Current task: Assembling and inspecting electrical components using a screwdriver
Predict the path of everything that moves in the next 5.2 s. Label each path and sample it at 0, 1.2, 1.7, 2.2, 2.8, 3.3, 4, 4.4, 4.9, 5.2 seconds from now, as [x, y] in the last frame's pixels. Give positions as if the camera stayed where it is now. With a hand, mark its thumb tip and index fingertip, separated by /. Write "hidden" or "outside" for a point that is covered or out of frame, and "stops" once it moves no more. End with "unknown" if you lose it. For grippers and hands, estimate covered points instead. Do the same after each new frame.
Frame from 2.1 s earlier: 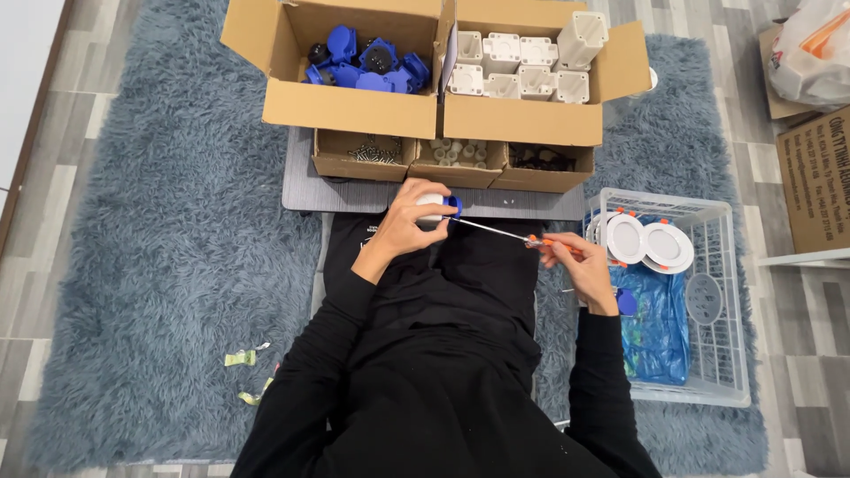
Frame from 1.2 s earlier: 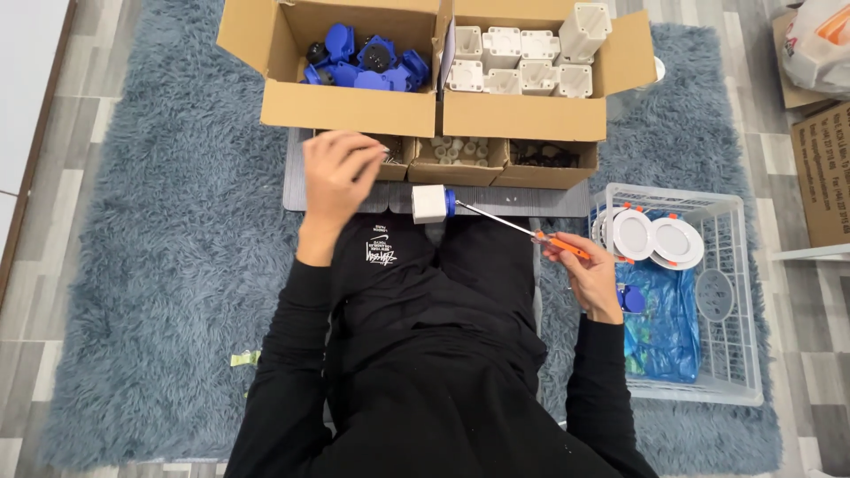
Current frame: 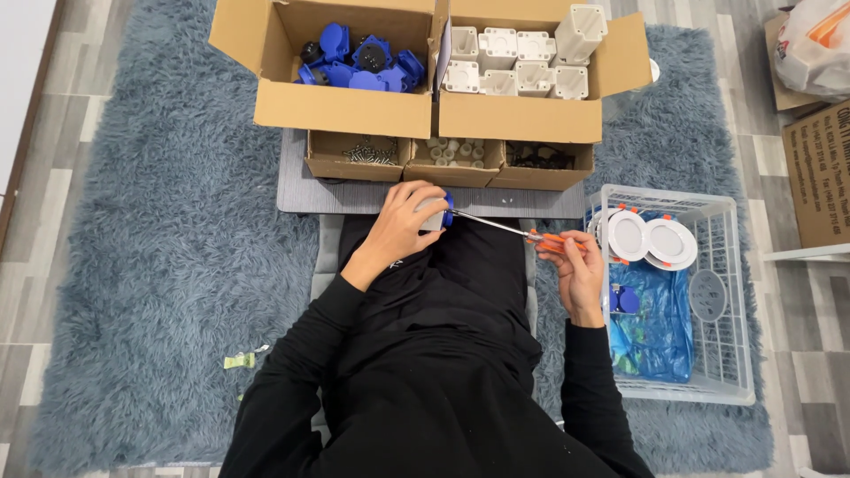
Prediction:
orange-handled screwdriver: [522, 234] [517, 240] [515, 240] [514, 244] [514, 243] [515, 244] [517, 243] [514, 250] [453, 293] [447, 300]
left hand: [442, 227]/[449, 204] [446, 222]/[447, 214] [446, 222]/[450, 215] [445, 223]/[448, 219] [440, 224]/[448, 218] [441, 225]/[447, 217] [449, 220]/[450, 216] [430, 202]/[433, 203] [369, 148]/[358, 151] [442, 228]/[446, 202]
right hand: [573, 239]/[566, 233] [568, 244]/[561, 239] [550, 252]/[551, 238] [549, 248]/[546, 234] [544, 251]/[545, 237] [547, 247]/[539, 243] [552, 250]/[545, 242] [551, 256]/[544, 248] [480, 294]/[476, 282] [472, 309]/[467, 291]

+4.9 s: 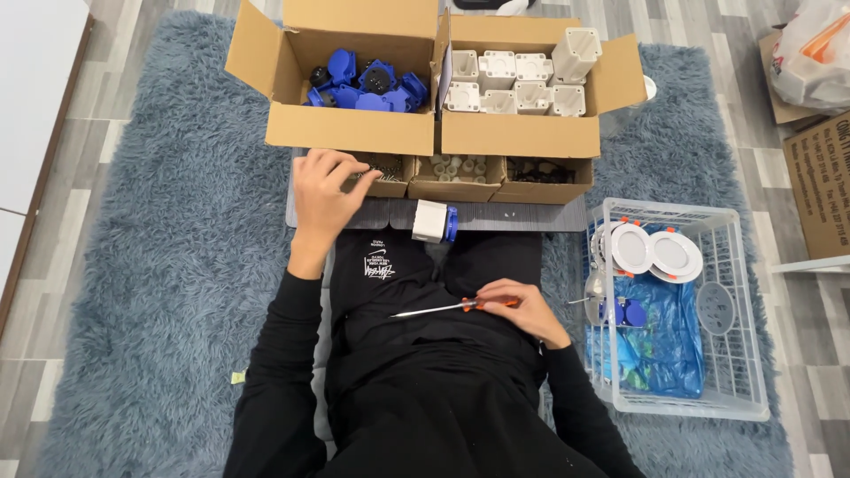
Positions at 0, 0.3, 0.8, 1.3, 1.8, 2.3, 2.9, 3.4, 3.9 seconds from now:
blue lidded socket with black core: [452, 223] [453, 226] [450, 226] [444, 218] [440, 216] [436, 216] [459, 251] [434, 240] [420, 232]
left hand: [376, 167]/[365, 169] [446, 243]/[450, 218] [442, 249]/[457, 221] [446, 242]/[458, 215] [441, 241]/[452, 213] [445, 236]/[451, 211] [474, 276]/[466, 250] [450, 255]/[428, 231] [433, 243]/[416, 222]
right hand: [484, 308]/[480, 296] [478, 322]/[472, 305] [481, 324]/[473, 311] [489, 328]/[487, 310] [482, 280]/[482, 269] [472, 255]/[471, 243] [481, 231]/[473, 231] [589, 176]/[581, 175] [489, 313]/[492, 302]

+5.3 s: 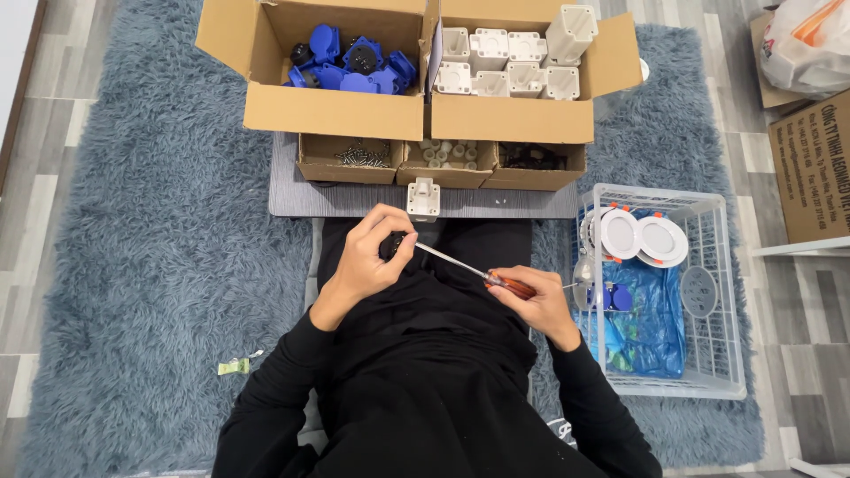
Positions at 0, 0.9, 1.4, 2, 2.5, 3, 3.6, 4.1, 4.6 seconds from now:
orange-handled screwdriver: [477, 271] [478, 273] [460, 284] [460, 277] [456, 283] [451, 286] [454, 280] stops
left hand: [414, 233]/[413, 235] [415, 230]/[413, 237] [408, 225]/[407, 241] [405, 226]/[400, 242] [404, 226]/[400, 241] [400, 223]/[397, 238] [400, 224]/[397, 239] [406, 221]/[399, 235] [408, 227]/[401, 239]
right hand: [492, 288]/[493, 275] [492, 290]/[494, 276] [479, 295]/[466, 298] [472, 295]/[472, 278] [473, 297]/[462, 294] [466, 297]/[452, 297] [467, 299]/[465, 285] stops

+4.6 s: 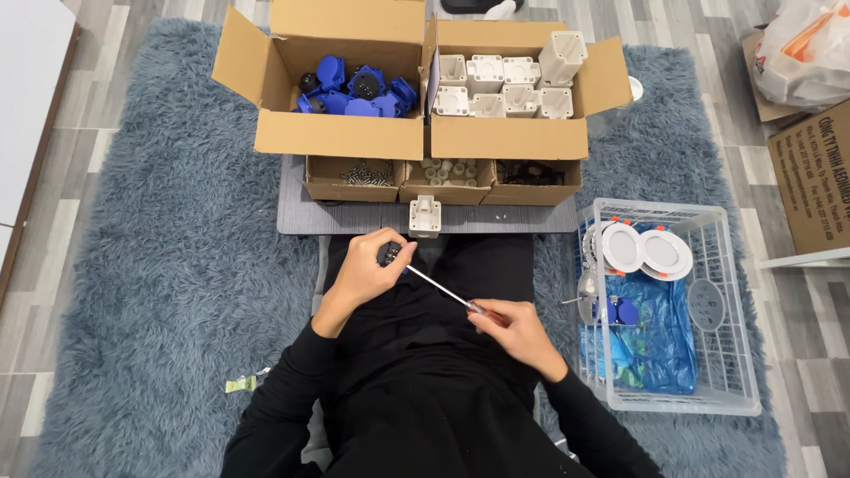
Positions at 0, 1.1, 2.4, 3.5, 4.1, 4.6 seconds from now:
orange-handled screwdriver: [461, 300] [455, 301] [455, 298] [449, 303] [441, 309] [440, 316]
left hand: [412, 244]/[404, 256] [409, 239]/[404, 252] [413, 243]/[402, 253] [405, 239]/[400, 253] [396, 245]/[391, 250] [410, 284]/[406, 243]
right hand: [473, 319]/[470, 305] [471, 314]/[459, 305] [471, 319]/[465, 307] [458, 322]/[455, 306] [455, 328]/[447, 315] [458, 329]/[455, 315]

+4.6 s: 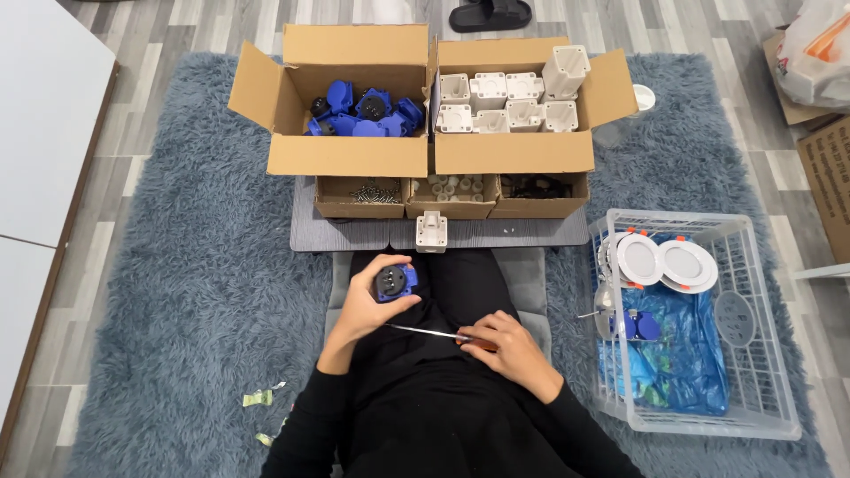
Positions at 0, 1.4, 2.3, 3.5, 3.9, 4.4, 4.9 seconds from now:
blue lidded socket with black core: [394, 281] [438, 315] [441, 313] [447, 306] [461, 302] [464, 310] [444, 301]
left hand: [415, 303]/[410, 262] [423, 283]/[449, 313] [432, 288]/[455, 301] [446, 319]/[464, 290] [441, 304]/[446, 282] [450, 307]/[457, 286] [454, 317]/[442, 281]
right hand: [466, 347]/[462, 333] [456, 325]/[450, 295] [428, 327]/[439, 290] [445, 322]/[456, 283] [448, 326]/[466, 285] [434, 334]/[452, 282] [446, 325]/[455, 277]

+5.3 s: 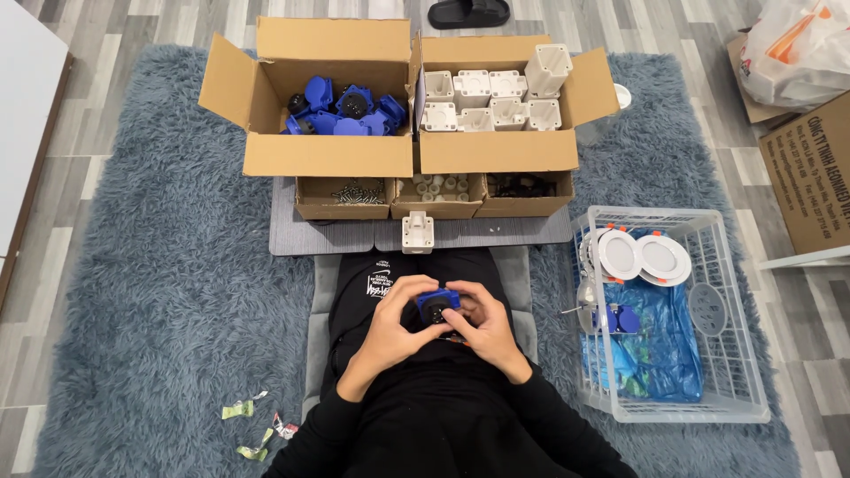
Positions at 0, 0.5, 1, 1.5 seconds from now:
left hand: [450, 327]/[438, 286] [441, 311]/[434, 281] [445, 318]/[437, 283] [439, 314]/[437, 279]
right hand: [449, 315]/[449, 286] [443, 319]/[443, 287] [432, 321]/[443, 282] [435, 319]/[444, 290]

